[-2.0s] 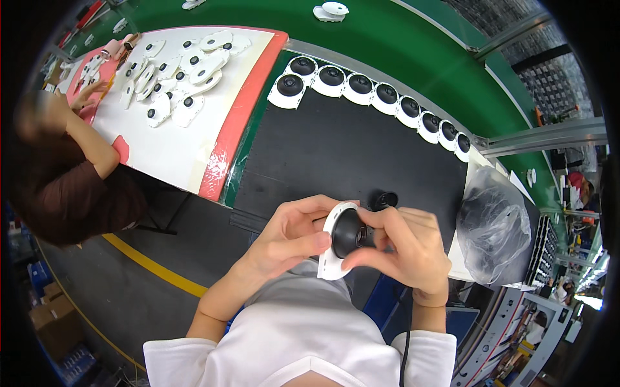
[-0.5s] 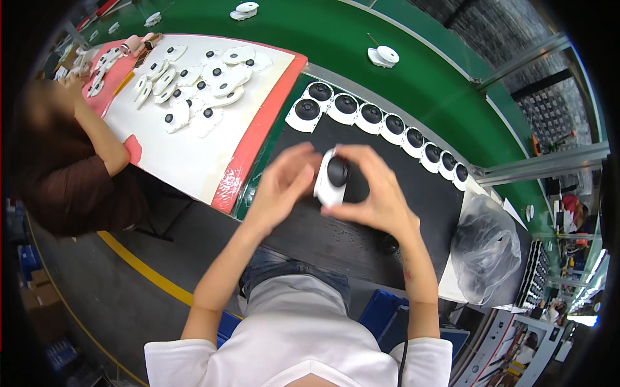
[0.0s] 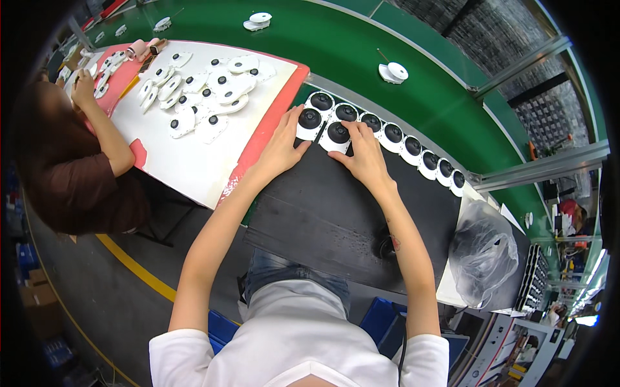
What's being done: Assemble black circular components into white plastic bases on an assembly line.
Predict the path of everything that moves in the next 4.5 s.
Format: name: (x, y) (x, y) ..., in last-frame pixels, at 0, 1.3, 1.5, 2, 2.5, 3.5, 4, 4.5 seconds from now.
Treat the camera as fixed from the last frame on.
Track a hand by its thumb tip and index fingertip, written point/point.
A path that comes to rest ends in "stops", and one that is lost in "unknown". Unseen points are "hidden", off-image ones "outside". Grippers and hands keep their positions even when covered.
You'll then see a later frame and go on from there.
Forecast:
white plastic base: (235, 89) (226, 80) (324, 190) (340, 228) (339, 253) (342, 260) (346, 254) (363, 164)
black dome component: hidden (393, 219) (388, 215) (385, 211) (371, 228) (370, 233) (365, 230) (374, 155)
left hand: (308, 143)/(301, 105) (223, 93)/(217, 87) (311, 171)/(319, 161) (338, 240)/(337, 190) (326, 227)/(356, 219) (337, 250)/(353, 228) (345, 252)/(352, 220) (327, 209)/(333, 201)
right hand: (333, 155)/(345, 122) (377, 230)/(387, 206) (361, 239)/(385, 209) (363, 236)/(383, 201) (348, 258)/(355, 220) (352, 257)/(370, 233) (358, 258)/(368, 227) (363, 176)/(380, 145)

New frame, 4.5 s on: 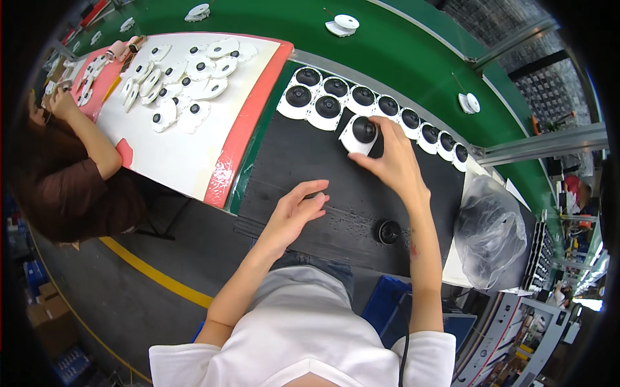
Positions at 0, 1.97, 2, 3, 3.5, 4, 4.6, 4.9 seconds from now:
white plastic base: (356, 140) hidden hidden hidden (354, 126) stops
black dome component: (364, 130) hidden hidden hidden (357, 115) stops
white plastic base: (193, 116) (338, 236) (339, 236) (339, 263) (339, 248) (341, 246) (386, 140) (382, 137)
black dome component: (388, 231) (354, 221) (354, 221) (355, 249) (353, 233) (351, 228) (391, 130) (384, 126)
left hand: (319, 192)/(326, 182) (324, 228)/(339, 191) (324, 231)/(341, 191) (332, 256)/(359, 229) (334, 253)/(347, 210) (336, 248)/(345, 206) (323, 213)/(334, 197) (281, 185)/(282, 163)
right hand: (356, 154)/(373, 119) (345, 244)/(355, 205) (345, 246)/(355, 206) (351, 280)/(377, 249) (347, 260)/(363, 235) (352, 269)/(367, 215) (383, 152)/(394, 118) (381, 155)/(394, 125)

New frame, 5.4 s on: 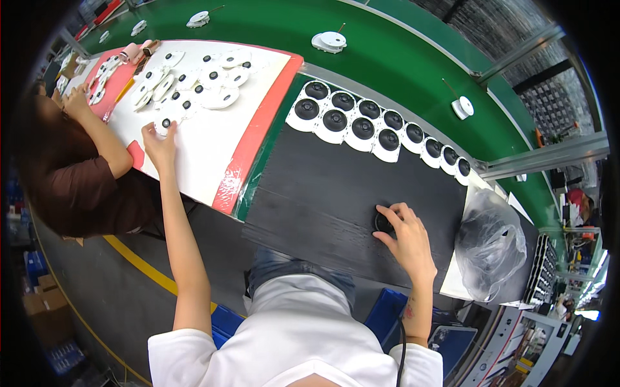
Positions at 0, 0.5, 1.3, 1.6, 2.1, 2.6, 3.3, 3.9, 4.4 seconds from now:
white plastic base: (169, 120) (323, 210) (332, 255) (332, 260) (329, 265) (339, 260) (411, 168) (408, 164) (408, 164)
black dome component: (385, 222) (352, 216) (349, 237) (349, 243) (342, 249) (350, 243) (417, 159) (411, 154) (411, 154)
left hand: (173, 123)/(152, 122) (331, 229)/(335, 186) (315, 236)/(348, 210) (319, 241)/(348, 211) (319, 248)/(352, 228) (333, 254)/(347, 216) (353, 244)/(352, 207) stops
right hand: (378, 237)/(384, 208) (341, 240)/(359, 193) (346, 261)/(353, 222) (343, 269)/(349, 229) (360, 272)/(384, 243) (349, 263)/(362, 237) (407, 176)/(426, 151) (522, 250)/(523, 251) (457, 230)/(484, 221)

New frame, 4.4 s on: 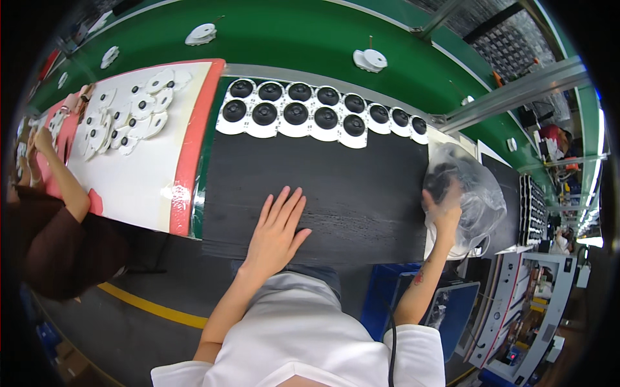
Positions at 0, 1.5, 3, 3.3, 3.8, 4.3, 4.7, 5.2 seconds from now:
white plastic base: (151, 126) (160, 151) (277, 237) (271, 254) (279, 262) (314, 217) (381, 147) (371, 146)
black dome component: hidden (468, 198) (274, 219) (271, 236) (275, 246) (324, 197) (383, 137) (371, 135)
left hand: (309, 231)/(303, 198) (160, 157)/(158, 150) (276, 229)/(276, 215) (271, 239)/(292, 210) (281, 248)/(299, 215) (291, 219)/(303, 196) (271, 217)/(287, 206) (167, 135)/(159, 124)
right hand: (427, 191)/(453, 175) (464, 190)/(471, 187) (303, 211)/(294, 194) (297, 250)/(290, 211) (297, 261)/(324, 237) (327, 228)/(337, 172) (384, 157)/(390, 124) (315, 175)/(325, 148)

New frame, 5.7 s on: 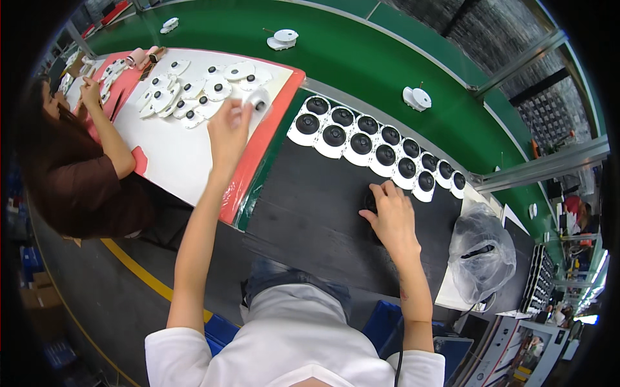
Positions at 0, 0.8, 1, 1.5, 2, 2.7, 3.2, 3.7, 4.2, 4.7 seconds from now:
white plastic base: (256, 103) (330, 253) (328, 255) (318, 277) (333, 266) (343, 260) (445, 199) (439, 199) stops
black dome component: (374, 201) (339, 231) (339, 235) (338, 259) (344, 247) (354, 244) (449, 191) (442, 190) stops
white plastic base: (217, 88) (217, 88) (217, 88) (217, 88) (217, 88) (217, 88) (217, 88) (217, 88) (215, 86) (318, 221)
black dome component: hidden (368, 204) (368, 204) (368, 204) (368, 204) (368, 204) (368, 204) (368, 204) (355, 206) (347, 217)
left hand: (247, 104)/(246, 105) (319, 244)/(322, 216) (323, 247)/(330, 202) (310, 244)/(347, 244) (328, 252)/(346, 227) (341, 251)/(343, 214) (309, 214)/(319, 202) (250, 132)/(246, 116) (229, 93)/(213, 85) (321, 253)/(311, 186)
right hand: (369, 215)/(376, 188) (335, 257)/(349, 220) (335, 263)/(346, 224) (335, 290)/(339, 253) (350, 269)/(366, 240) (343, 279)/(352, 224) (438, 212)/(453, 180) (367, 214)/(383, 189) (348, 219)/(350, 196) (338, 239)/(350, 198)

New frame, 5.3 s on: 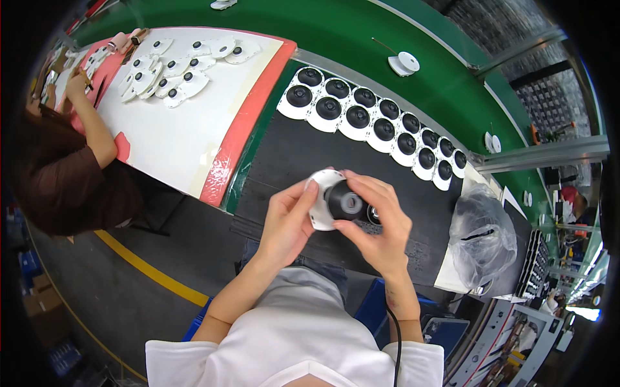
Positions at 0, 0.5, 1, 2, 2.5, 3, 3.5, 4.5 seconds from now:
white plastic base: (323, 198) (330, 243) (337, 270) (336, 232) (300, 181) (287, 132) stops
black dome component: (346, 200) (344, 226) (353, 252) (342, 215) (298, 171) (290, 120) stops
white plastic base: (194, 84) (194, 84) (194, 84) (194, 84) (194, 84) (194, 84) (192, 78) (339, 243)
black dome component: (374, 214) (374, 214) (374, 214) (380, 211) (378, 210) (379, 211) (379, 211) (346, 222)
left hand: (310, 184)/(330, 173) (312, 222)/(342, 192) (326, 245)/(357, 218) (326, 212)/(336, 188) (303, 183)/(285, 144) (288, 119)/(267, 91) (205, 79)/(177, 82) (322, 241)/(336, 184)
right hand: (334, 219)/(349, 180) (333, 253)/(347, 207) (343, 270)/(363, 232) (371, 221)/(385, 203) (369, 229)/(375, 192) (370, 224)/(376, 195) (369, 220)/(383, 193) (339, 246)/(357, 202)

